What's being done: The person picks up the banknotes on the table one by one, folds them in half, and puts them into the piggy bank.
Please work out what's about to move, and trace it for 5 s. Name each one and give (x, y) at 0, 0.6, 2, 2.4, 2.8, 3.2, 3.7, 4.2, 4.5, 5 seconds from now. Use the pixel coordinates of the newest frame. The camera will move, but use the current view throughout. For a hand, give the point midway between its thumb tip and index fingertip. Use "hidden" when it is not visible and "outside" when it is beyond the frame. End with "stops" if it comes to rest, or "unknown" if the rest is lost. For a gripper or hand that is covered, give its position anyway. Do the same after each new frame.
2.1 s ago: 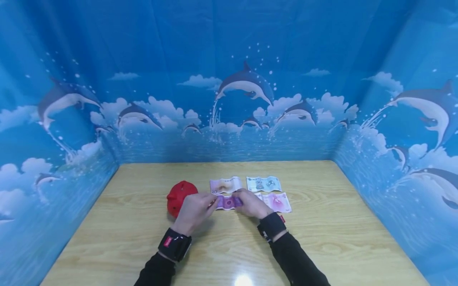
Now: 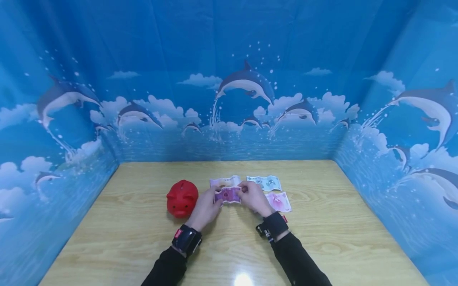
right hand: (235, 191) (233, 187) (229, 186) (232, 186) (231, 186) (230, 186) stops

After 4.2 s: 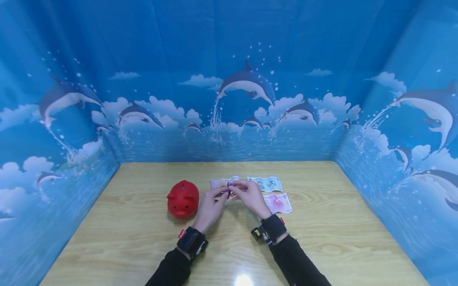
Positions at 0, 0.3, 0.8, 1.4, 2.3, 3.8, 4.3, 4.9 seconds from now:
left hand: (228, 190) (228, 191) (229, 192) (229, 193) (230, 192) (228, 192) (221, 192) (207, 189)

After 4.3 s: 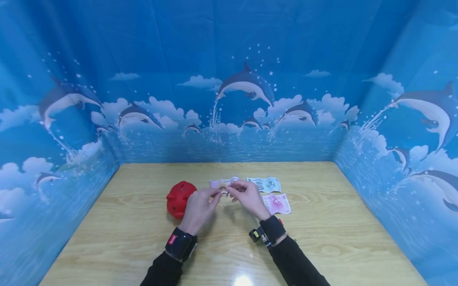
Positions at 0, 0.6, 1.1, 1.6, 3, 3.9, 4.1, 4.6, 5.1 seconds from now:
purple 5-yuan banknote: (225, 191) (223, 191) (219, 191) (215, 193) (186, 184) stops
left hand: (221, 192) (206, 189) (198, 190) (188, 192) (179, 192) stops
right hand: (227, 189) (224, 191) (220, 192) (213, 194) (185, 183) (181, 182) stops

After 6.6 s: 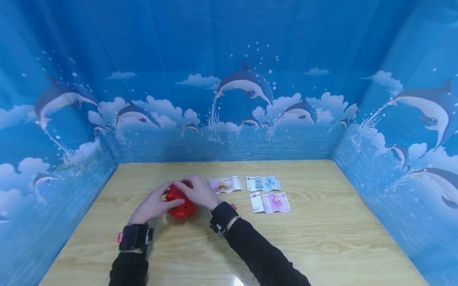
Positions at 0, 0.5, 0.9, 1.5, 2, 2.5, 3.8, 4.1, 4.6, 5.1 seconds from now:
right hand: (174, 183) (175, 185) (174, 186) (175, 187) (176, 187) (177, 187) (179, 186) (182, 184) (192, 185) (207, 185)

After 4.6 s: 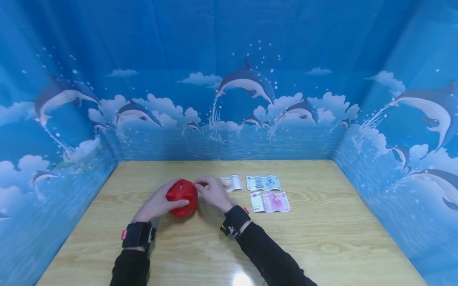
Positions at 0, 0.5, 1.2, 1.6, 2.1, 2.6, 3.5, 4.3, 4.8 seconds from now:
pink 100-yuan banknote: (270, 202) (270, 202) (270, 202) (270, 202) (270, 202) (270, 202) (270, 202) (267, 203) (258, 199)
left hand: (182, 190) (179, 188) (188, 189) (197, 190) (212, 193) (229, 196) (238, 206) (239, 208) (239, 204)
right hand: (193, 184) (207, 184) (232, 183) (244, 183) (258, 182) (272, 187) (271, 198) (271, 199) (264, 191)

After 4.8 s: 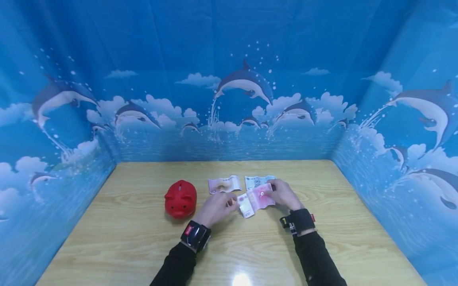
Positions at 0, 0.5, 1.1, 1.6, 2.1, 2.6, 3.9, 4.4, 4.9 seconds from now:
pink 100-yuan banknote: (257, 199) (250, 197) (243, 194) (237, 190) (235, 188) (233, 187) (237, 184) stops
left hand: (238, 204) (232, 194) (230, 194) (222, 186) (225, 182) (227, 185) (238, 189) (240, 190) (234, 182)
right hand: (263, 191) (259, 190) (252, 188) (246, 187) (243, 186) (238, 185) stops

